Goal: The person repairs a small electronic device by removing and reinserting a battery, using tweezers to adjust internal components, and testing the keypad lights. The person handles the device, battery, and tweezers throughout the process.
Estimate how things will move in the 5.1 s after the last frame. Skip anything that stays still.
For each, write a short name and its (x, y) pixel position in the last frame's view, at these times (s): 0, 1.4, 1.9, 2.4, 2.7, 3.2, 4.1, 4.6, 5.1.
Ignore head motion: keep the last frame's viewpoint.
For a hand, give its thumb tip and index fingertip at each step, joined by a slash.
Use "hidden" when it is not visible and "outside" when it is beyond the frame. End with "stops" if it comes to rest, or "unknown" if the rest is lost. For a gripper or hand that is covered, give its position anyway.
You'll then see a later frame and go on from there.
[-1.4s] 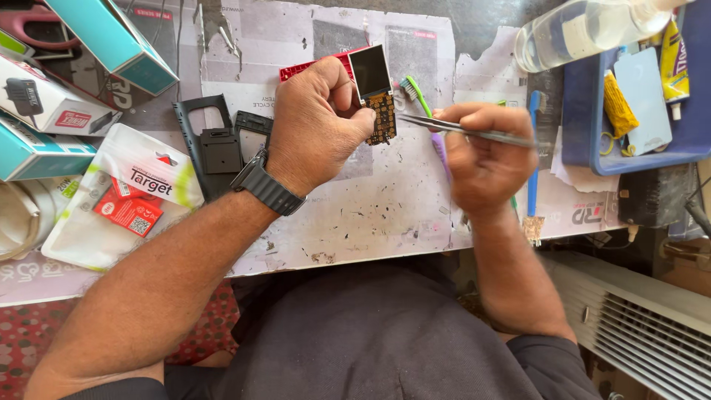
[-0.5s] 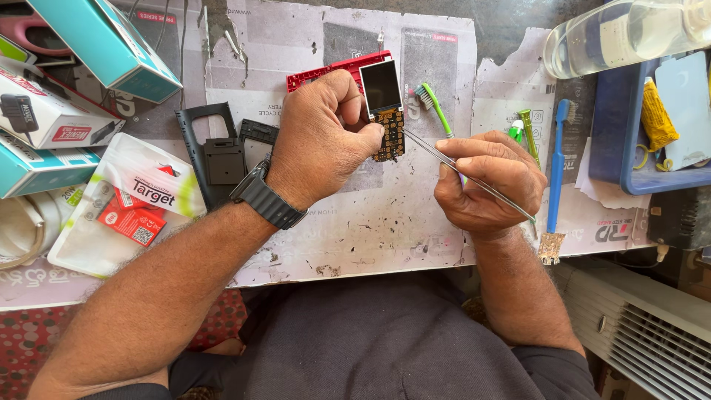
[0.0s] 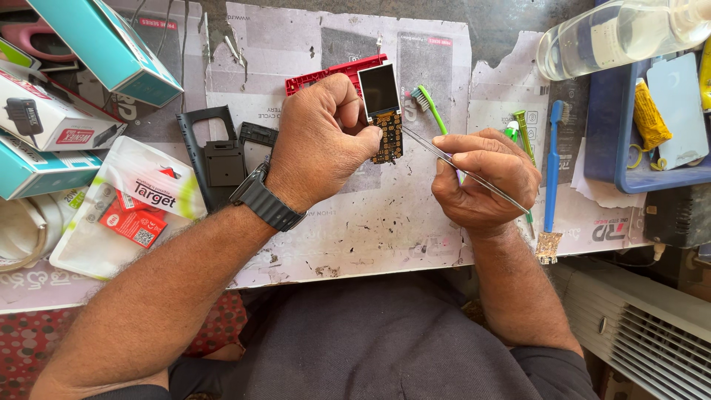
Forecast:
right hand: (442, 148)/(467, 152) (444, 149)/(467, 149) (442, 147)/(464, 149) (442, 147)/(464, 147) (442, 147)/(464, 148) (442, 147)/(464, 148) (441, 147)/(462, 147) (440, 148)/(462, 149) (436, 153)/(443, 154)

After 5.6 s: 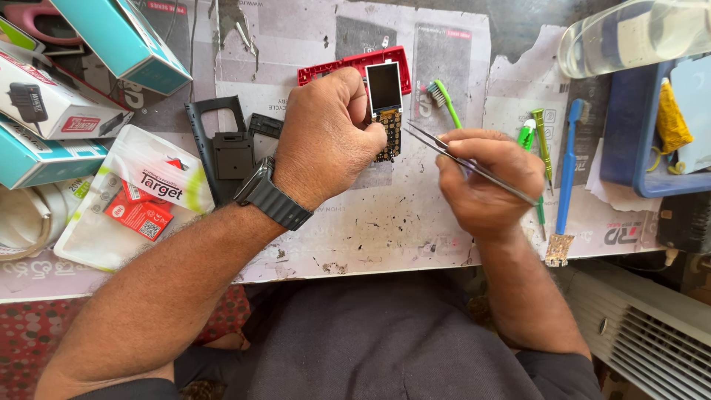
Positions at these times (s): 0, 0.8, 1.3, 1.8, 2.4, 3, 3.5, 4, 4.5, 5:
metal tweezers: (471, 166) (456, 184) stops
right hand: (445, 154)/(459, 148) (426, 165)/(450, 166) (421, 162)/(442, 162) stops

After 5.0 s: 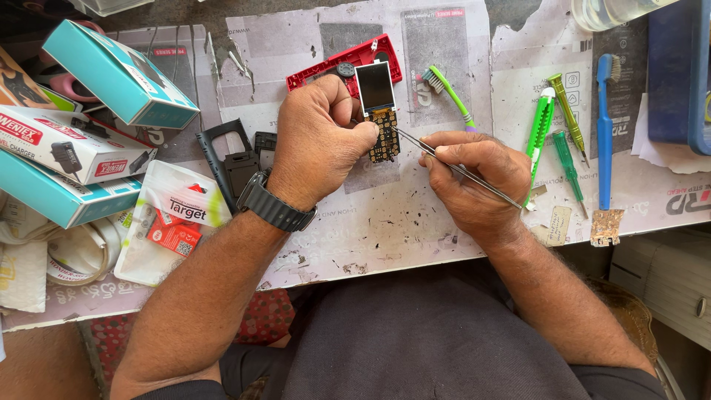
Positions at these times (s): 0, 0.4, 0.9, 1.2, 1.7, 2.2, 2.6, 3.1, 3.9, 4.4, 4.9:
phone circuit board with screen and keypad: (379, 111) (378, 111) (378, 111) (380, 111) (379, 110) (376, 101) (391, 99) (391, 89) (391, 87) (389, 97) (383, 92)
metal tweezers: (458, 169) (461, 167) (462, 165) (462, 164) (462, 163) (458, 155) (472, 154) (472, 144) (470, 142) (476, 154) (468, 149)
left hand: (369, 129)/(339, 128) (371, 128)/(339, 127) (370, 129)/(341, 126) (369, 129)/(341, 127) (369, 129)/(340, 126) (364, 122)/(332, 124) (378, 110)/(347, 111) (380, 104)/(348, 101) (380, 102)/(349, 99) (377, 106)/(344, 109) (372, 109)/(343, 109)
right hand: (427, 155)/(444, 153) (428, 156)/(447, 152) (429, 155)/(446, 150) (431, 154)/(447, 149) (431, 153)/(447, 148) (431, 154)/(446, 148) (441, 147)/(452, 138) (438, 138)/(452, 130) (437, 134)/(450, 129) (442, 135)/(460, 132) (433, 133)/(452, 129)

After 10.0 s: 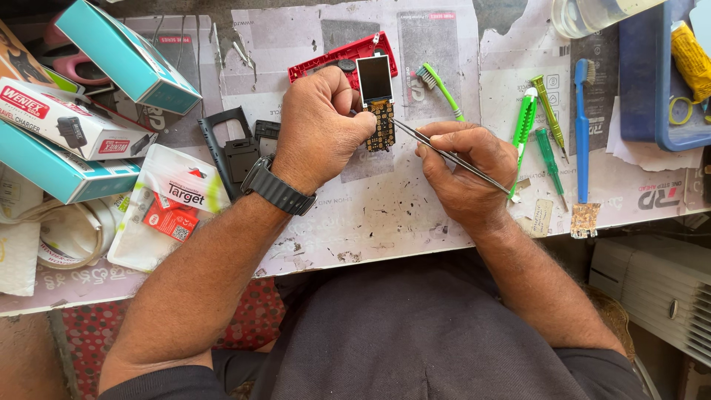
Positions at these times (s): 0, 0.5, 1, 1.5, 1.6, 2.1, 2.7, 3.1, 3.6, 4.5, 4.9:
metal tweezers: (452, 157) (454, 160) (452, 160) (452, 160) (452, 158) (451, 157) (452, 157) (469, 154) (476, 153) (482, 154) (467, 164)
right hand: (420, 146)/(440, 142) (424, 148)/(441, 145) (423, 149)/(438, 145) (422, 146)/(440, 144) (422, 145)/(440, 143) (420, 145)/(437, 143) (420, 146)/(438, 142) (439, 138)/(463, 135) (448, 136)/(473, 135) (453, 136)/(479, 134) (444, 139)/(453, 134)

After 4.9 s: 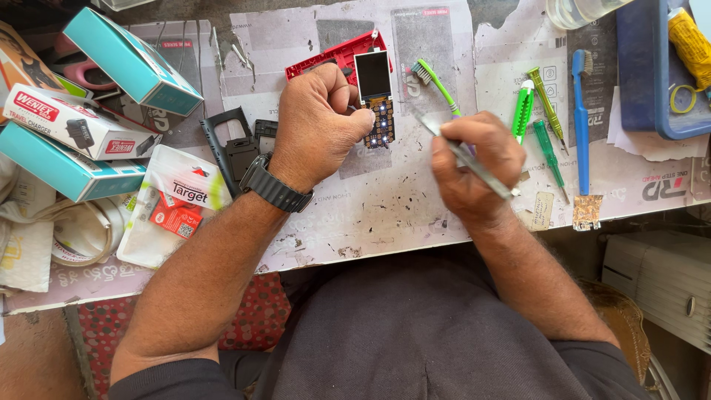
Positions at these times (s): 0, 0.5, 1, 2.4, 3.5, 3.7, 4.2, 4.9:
phone circuit board with screen and keypad: (375, 99) (374, 96) (376, 97) (381, 104) (404, 161) (403, 164) stops
metal tweezers: (464, 157) (430, 149) (447, 184) stops
left hand: (365, 116)/(336, 115) (364, 111)/(330, 111) (363, 112)/(332, 112) (368, 119)/(335, 117) (398, 180)/(363, 147) stops
right hand: (441, 133)/(449, 128) (400, 169)/(416, 132) (468, 207)/(469, 142) (482, 136)/(467, 126) (421, 156)/(412, 130) (441, 159)/(422, 131) (443, 158)/(431, 139) (458, 162)/(439, 129)

